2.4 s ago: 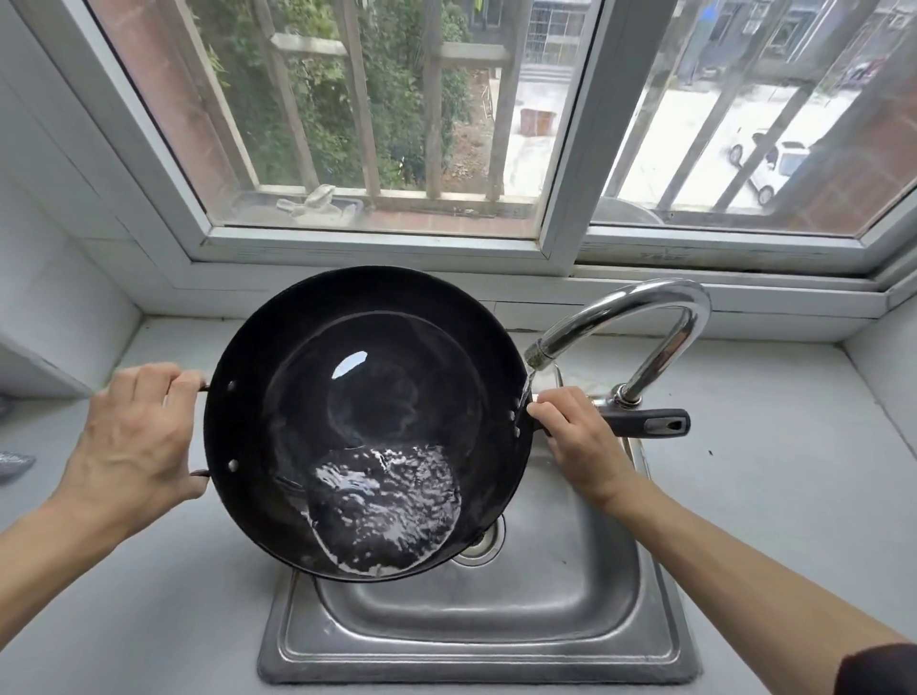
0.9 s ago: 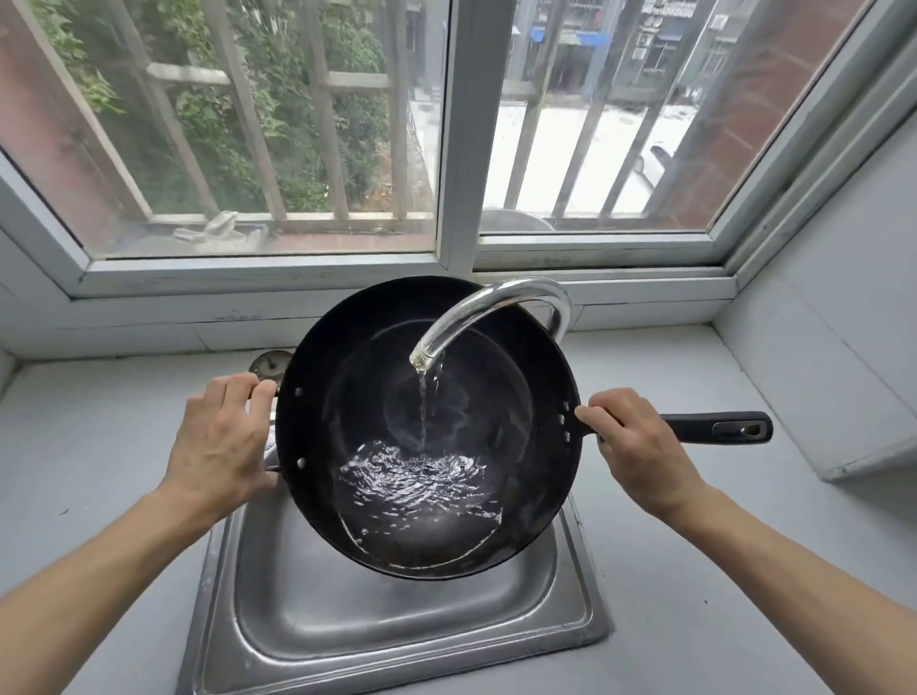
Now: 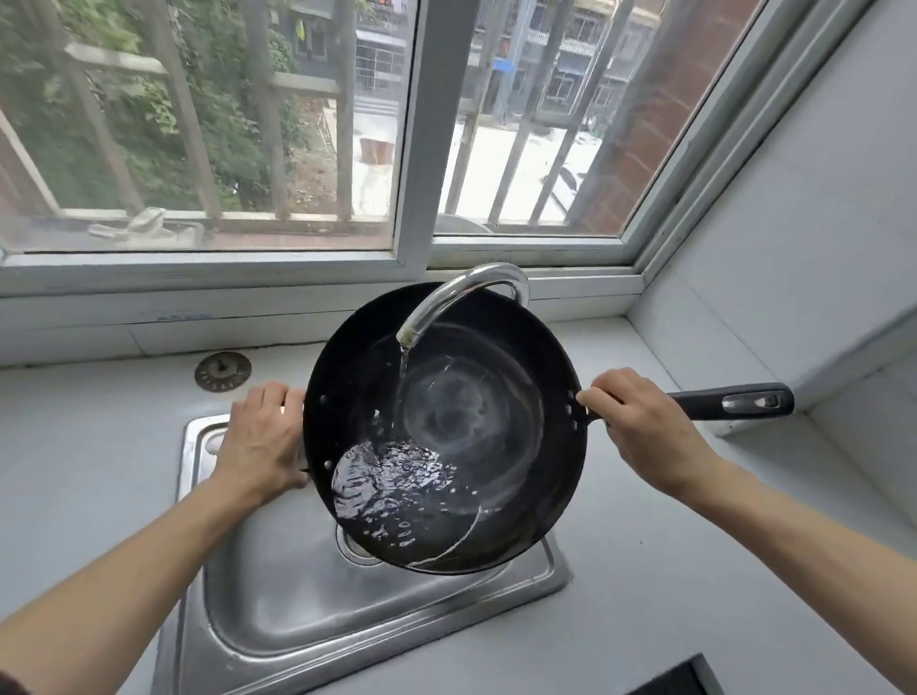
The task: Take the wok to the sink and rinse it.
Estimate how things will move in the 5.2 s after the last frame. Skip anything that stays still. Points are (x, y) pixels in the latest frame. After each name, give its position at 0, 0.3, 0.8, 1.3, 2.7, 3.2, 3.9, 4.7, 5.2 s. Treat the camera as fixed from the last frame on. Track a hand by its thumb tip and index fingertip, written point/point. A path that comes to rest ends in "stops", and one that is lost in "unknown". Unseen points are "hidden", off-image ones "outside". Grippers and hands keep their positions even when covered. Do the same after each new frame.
black wok with long handle: (444, 427) (461, 443) (463, 430) (429, 395) (296, 382) (281, 417) (333, 506) (344, 536) (350, 508)
left hand: (299, 502)/(291, 422) (313, 515)/(312, 434) (337, 486)/(328, 408) (295, 440)/(290, 360) (79, 470)/(73, 356) (47, 541)/(33, 413) (125, 601)/(126, 490) (114, 547)/(76, 544) (114, 529)/(98, 517)
right hand: (627, 412)/(589, 400) (646, 422)/(601, 407) (653, 441)/(608, 427) (605, 433)/(568, 409) (466, 389)/(445, 375) (462, 408)/(436, 385) (499, 429)/(473, 419) (519, 473)/(494, 458) (531, 447)/(523, 442)

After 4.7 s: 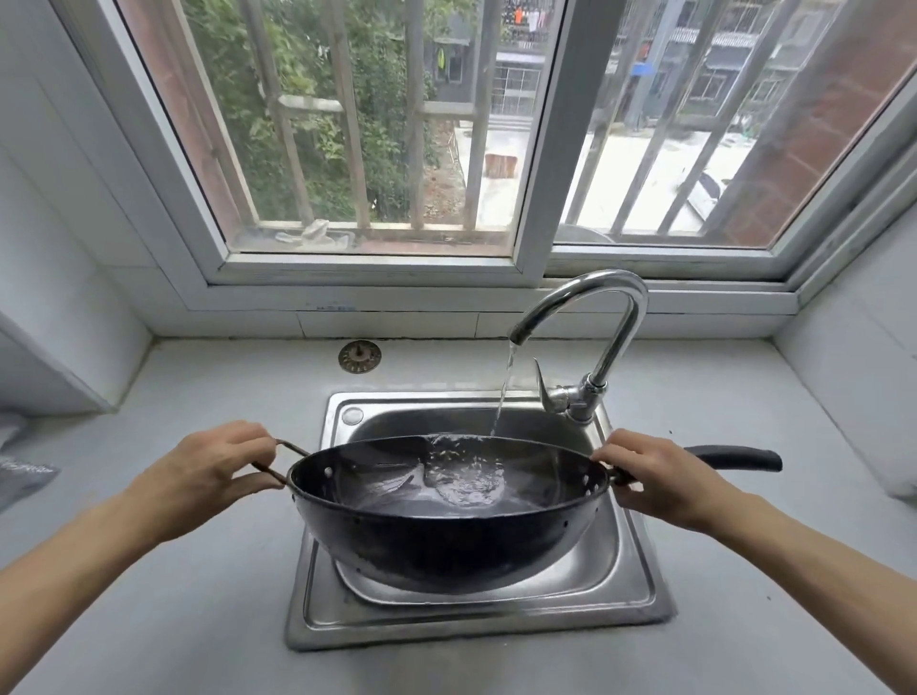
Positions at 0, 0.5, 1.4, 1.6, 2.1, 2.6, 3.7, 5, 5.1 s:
black wok with long handle: (449, 509) (456, 486) (466, 461) (455, 456) (453, 450) (479, 448) (476, 440) (524, 439) (524, 440)
left hand: (282, 476)/(258, 469) (284, 462)/(273, 452) (328, 455)/(312, 458) (311, 457)/(301, 457) (316, 450)/(304, 451) (340, 434)/(330, 431) (342, 414)/(324, 411) (400, 397)/(382, 395) (403, 398)/(385, 394)
right hand: (623, 487)/(598, 466) (639, 463)/(631, 454) (621, 461)/(624, 445) (607, 456)/(608, 438) (601, 444)/(601, 429) (619, 457)/(624, 443) (616, 459)/(622, 445) (664, 484)/(673, 467) (663, 487)/(673, 470)

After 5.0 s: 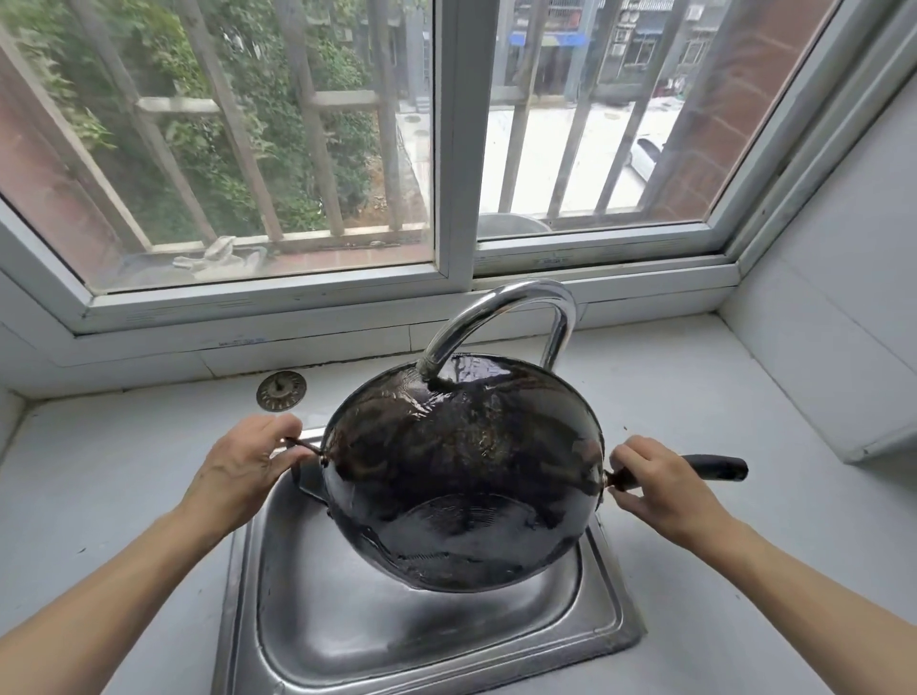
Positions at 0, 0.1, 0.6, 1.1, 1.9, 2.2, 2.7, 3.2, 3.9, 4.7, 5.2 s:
black wok with long handle: (461, 473) (463, 473) (460, 456) (439, 447) (400, 448) (388, 451) (350, 457) (374, 463) (396, 546) (395, 604) (399, 579)
left hand: (309, 449)/(293, 446) (316, 448)/(297, 443) (310, 424)/(299, 418) (290, 419)/(279, 409) (245, 437)/(233, 432) (233, 438)/(220, 436) (183, 464)/(172, 463) (209, 468)/(195, 465) (209, 525)/(191, 516) (212, 640)/(188, 627) (215, 653)/(236, 537)
right hand: (619, 496)/(626, 478) (619, 499)/(626, 481) (614, 492)/(621, 472) (592, 483)/(600, 462) (554, 466)/(553, 446) (546, 461)/(544, 444) (514, 453)/(509, 436) (534, 463)/(530, 447) (582, 504)/(576, 485) (576, 555)/(563, 538) (572, 546)/(560, 527)

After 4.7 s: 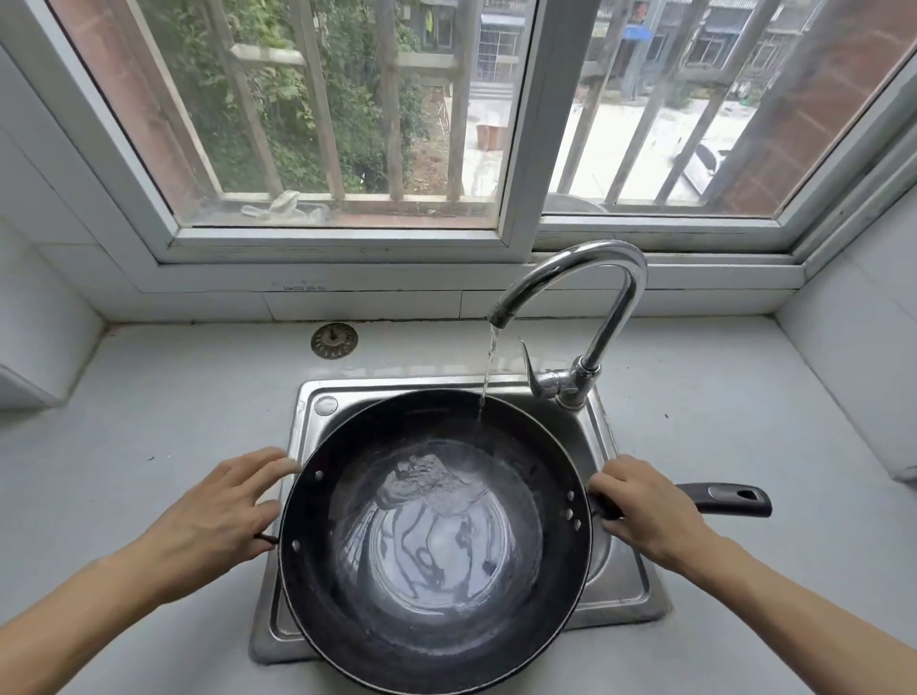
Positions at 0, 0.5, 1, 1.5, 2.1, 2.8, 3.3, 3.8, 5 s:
black wok with long handle: (436, 542) (440, 521) (437, 517) (430, 486) (433, 472) (449, 462) (442, 439) (423, 423) (517, 422)
left hand: (267, 549)/(249, 532) (271, 559)/(291, 464) (284, 533)/(311, 459) (254, 520)/(281, 432) (269, 540)/(276, 440) (315, 476)/(295, 426) (324, 451)/(286, 405) (293, 453)/(261, 410) (382, 395)/(369, 366)
right hand: (612, 525)/(602, 505) (608, 516)/(600, 495) (604, 509)/(599, 493) (601, 498)/(588, 482) (617, 518)/(591, 498) (616, 514)/(595, 494) (605, 490)/(587, 472) (586, 455)/(571, 445) (660, 495)/(647, 477)

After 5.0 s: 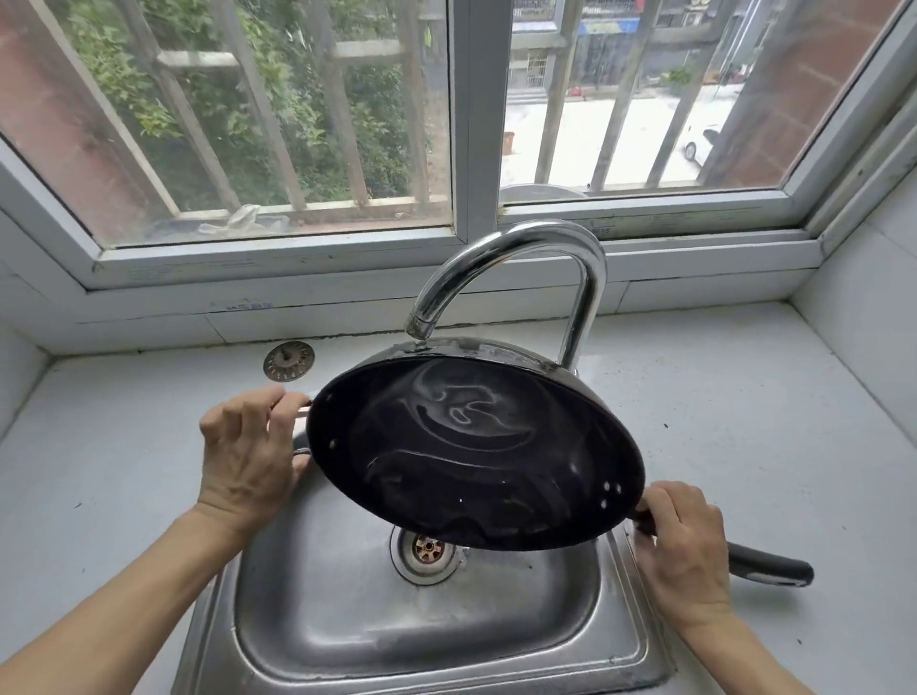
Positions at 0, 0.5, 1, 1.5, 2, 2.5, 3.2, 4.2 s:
black wok with long handle: (476, 446) (497, 448) (476, 452) (398, 442) (365, 445) (320, 456) (336, 461) (370, 491)
left hand: (317, 424)/(295, 391) (328, 401)/(323, 367) (311, 414)/(298, 381) (226, 478)/(201, 416) (227, 519)/(164, 471) (195, 565)/(132, 518) (217, 567)/(154, 523) (163, 564)/(197, 451)
right hand: (656, 524)/(638, 504) (661, 549)/(652, 529) (645, 546)/(634, 524) (594, 492)/(575, 477) (577, 441)/(550, 429) (527, 406)/(512, 405) (544, 418)/(527, 416) (584, 446)/(561, 427)

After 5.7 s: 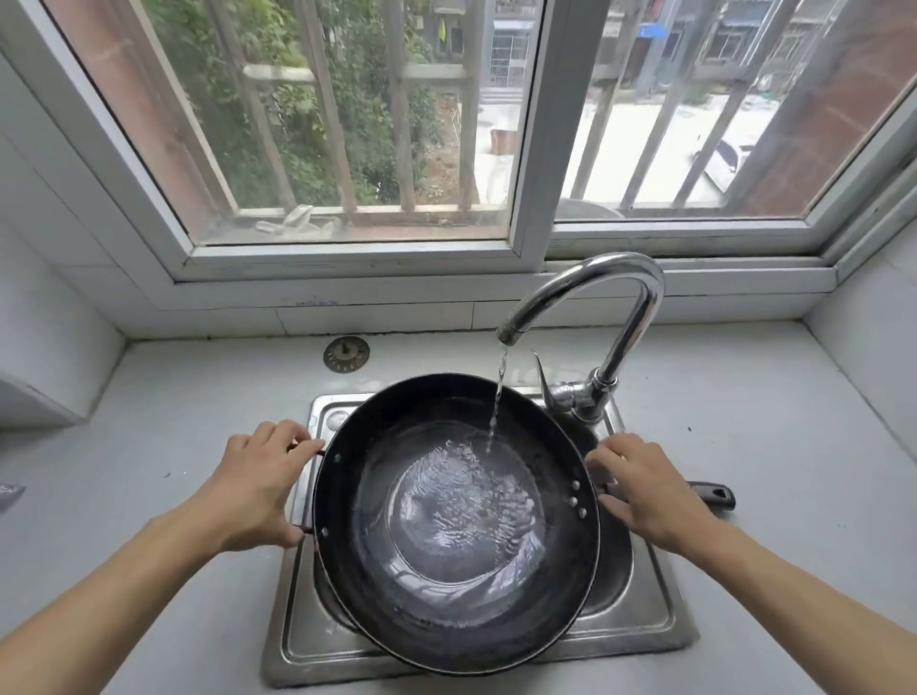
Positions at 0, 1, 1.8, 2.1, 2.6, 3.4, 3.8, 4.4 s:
black wok with long handle: (454, 523) (457, 514) (458, 516) (457, 525) (456, 522) (455, 536) (466, 572) (471, 585)
left hand: (312, 536)/(328, 437) (310, 537)/(324, 448) (310, 535)/(319, 469) (295, 573)/(316, 468) (299, 562)/(324, 465) (302, 560)/(324, 478) (278, 610)/(319, 535) (269, 632)/(312, 549)
right hand: (603, 505)/(594, 477) (529, 406)/(533, 359) (545, 405)/(545, 360) (593, 457)/(578, 412) (611, 529)/(611, 494) (623, 524)/(593, 474) (640, 519)/(602, 490) (646, 505)/(609, 487)

